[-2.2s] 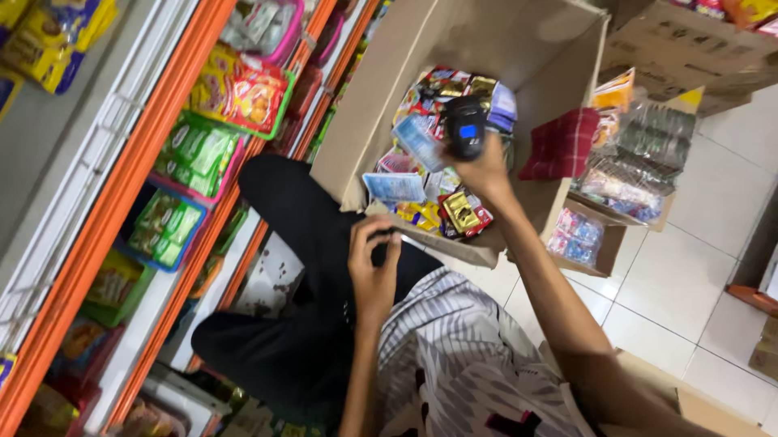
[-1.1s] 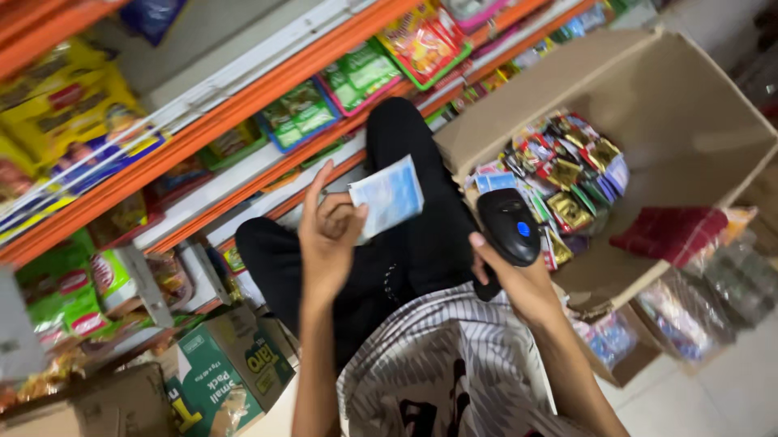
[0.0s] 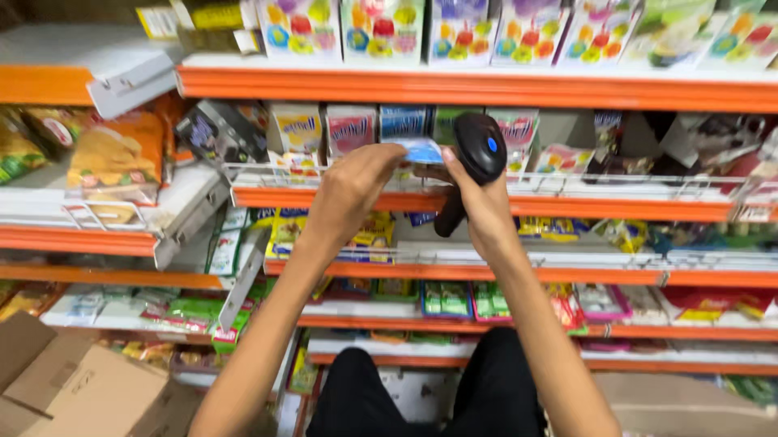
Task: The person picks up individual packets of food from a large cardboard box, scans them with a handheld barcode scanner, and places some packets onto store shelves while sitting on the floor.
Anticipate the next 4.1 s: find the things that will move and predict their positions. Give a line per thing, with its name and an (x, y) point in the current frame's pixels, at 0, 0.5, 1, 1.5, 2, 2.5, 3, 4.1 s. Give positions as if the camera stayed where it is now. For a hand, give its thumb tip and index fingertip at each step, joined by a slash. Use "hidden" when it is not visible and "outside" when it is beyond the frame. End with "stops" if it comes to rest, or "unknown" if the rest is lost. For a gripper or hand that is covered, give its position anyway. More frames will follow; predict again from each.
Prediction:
black handheld barcode scanner: (478, 151) (456, 212) (550, 320) (668, 435) (642, 434) outside outside (546, 338)
blue Nutrijell packet: (416, 151) (405, 134) (391, 128) hidden hidden hidden hidden hidden
blue Nutrijell packet: outside outside outside outside outside (653, 419) (509, 357) (502, 338)
left hand: (397, 166)/(401, 147) (378, 137)/(383, 121) (420, 161)/(402, 156) outside outside (598, 403)/(603, 380) (501, 341)/(502, 327) (500, 325)/(495, 284)
right hand: (449, 158)/(457, 145) (452, 224)/(453, 190) (514, 317)/(526, 302) outside outside outside outside (504, 350)/(518, 337)

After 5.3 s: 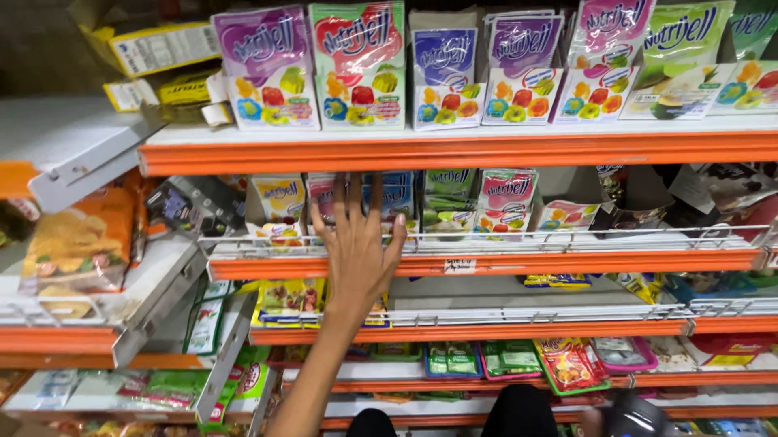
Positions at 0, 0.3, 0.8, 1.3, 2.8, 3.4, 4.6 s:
black handheld barcode scanner: outside outside outside outside outside outside (513, 286)
blue Nutrijell packet: (391, 194) (432, 183) hidden hidden hidden hidden hidden
blue Nutrijell packet: outside outside outside outside outside outside (403, 259)
left hand: (403, 218)/(375, 176) (462, 253)/(418, 213) outside outside (412, 433)/(411, 405) outside (378, 287)/(391, 267)

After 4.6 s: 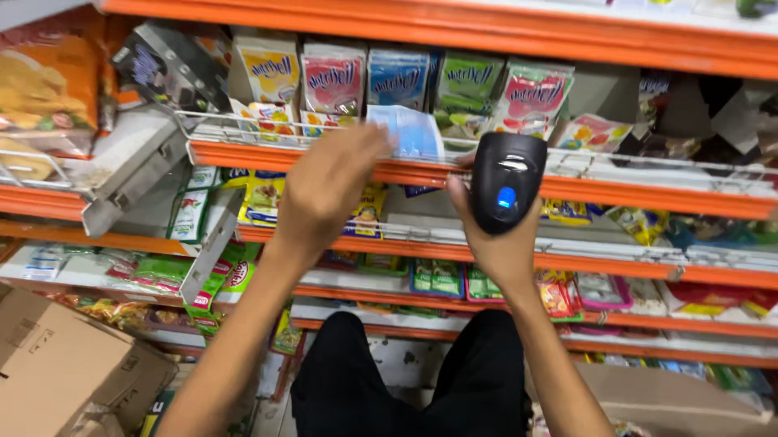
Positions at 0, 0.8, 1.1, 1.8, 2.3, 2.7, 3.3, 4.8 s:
black handheld barcode scanner: (506, 181) (447, 179) (451, 183) (689, 387) (582, 416) (561, 408) outside outside
blue Nutrijell packet: (405, 135) (387, 89) (390, 104) (439, 71) hidden hidden hidden hidden
pink Nutrijell packet: hidden hidden hidden hidden (558, 412) (593, 429) outside (433, 333)
left hand: (376, 164)/(392, 142) (367, 91)/(364, 40) (389, 113)/(373, 71) (519, 291)/(527, 279) outside outside outside/(623, 426) (415, 324)/(416, 316)
right hand: (454, 193)/(462, 182) (448, 197)/(464, 156) (455, 197)/(467, 159) (628, 369)/(634, 369) outside/(580, 436) (546, 422)/(570, 414) outside outside

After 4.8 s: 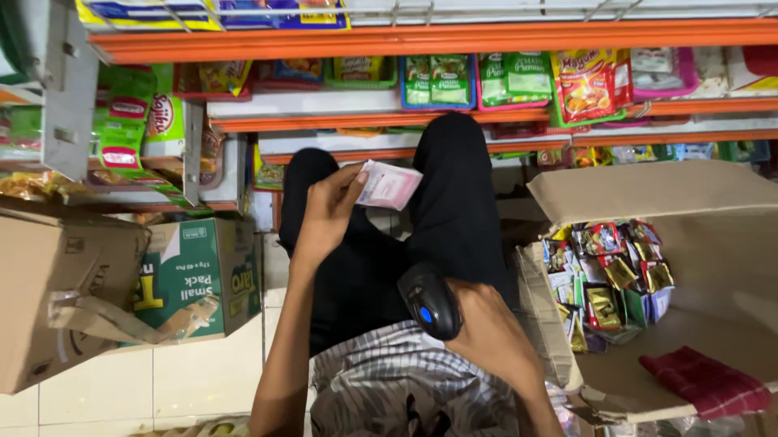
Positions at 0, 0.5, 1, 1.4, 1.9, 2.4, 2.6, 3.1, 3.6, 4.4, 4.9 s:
black handheld barcode scanner: (430, 303) (444, 297) (480, 239) (497, 114) outside outside outside (490, 68) (668, 249) (565, 231) (633, 294)
pink Nutrijell packet: (388, 186) (388, 187) (386, 191) (391, 147) hidden outside outside stops
left hand: (365, 177)/(367, 167) (358, 180)/(371, 170) (361, 175)/(367, 158) (368, 224)/(388, 168) unknown
right hand: (437, 317)/(443, 302) (438, 313)/(442, 296) (438, 242)/(453, 226) (421, 162)/(449, 141) outside outside outside (426, 49)/outside (645, 269)/(661, 265) (549, 250)/(558, 241) (602, 287)/(597, 275)

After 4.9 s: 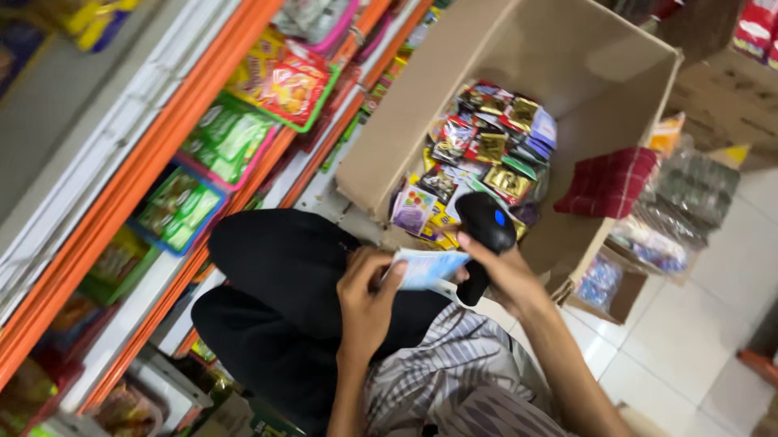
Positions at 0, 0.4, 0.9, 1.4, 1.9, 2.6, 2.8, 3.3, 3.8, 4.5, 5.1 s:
black handheld barcode scanner: (485, 225) (478, 238) (406, 335) (396, 369) (359, 334) outside outside outside (420, 110) (421, 181) (487, 186)
blue Nutrijell packet: (430, 268) (299, 284) (304, 276) (299, 308) (259, 354) outside outside outside outside stops
left hand: (407, 265)/(399, 259) (299, 272)/(319, 304) (266, 277)/(266, 291) (268, 310)/(271, 333) (212, 362)/(204, 365) outside outside outside (342, 258)/(338, 243) (464, 268)/(445, 247) (430, 232)/(426, 202)
right hand: (457, 248)/(454, 233) (442, 261)/(447, 253) (417, 353)/(408, 319) (413, 385)/(408, 357) (328, 374)/(306, 315) outside outside outside (375, 145)/(385, 120) (395, 198)/(416, 191) (460, 204)/(465, 201)

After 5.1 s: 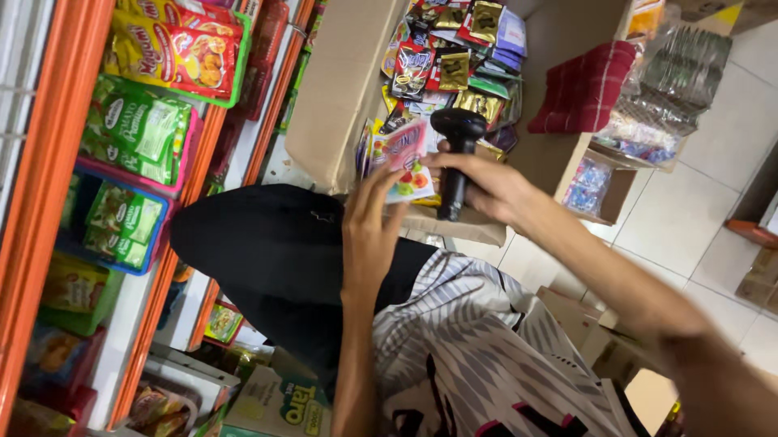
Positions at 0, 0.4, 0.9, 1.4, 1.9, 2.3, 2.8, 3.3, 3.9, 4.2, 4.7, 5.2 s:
black handheld barcode scanner: (457, 131) (436, 241) (472, 222) (179, 274) outside hidden hidden outside (23, 347) (231, 199) (374, 96) (375, 140)
pink Nutrijell packet: (404, 161) (382, 186) (182, 288) outside hidden hidden hidden hidden hidden hidden hidden hidden
left hand: (404, 202)/(391, 170) (353, 193)/(366, 194) (286, 240)/(298, 219) outside unknown
right hand: (431, 159)/(436, 154) (450, 268)/(449, 250) (442, 259)/(464, 242) (188, 346)/(161, 308) outside unknown

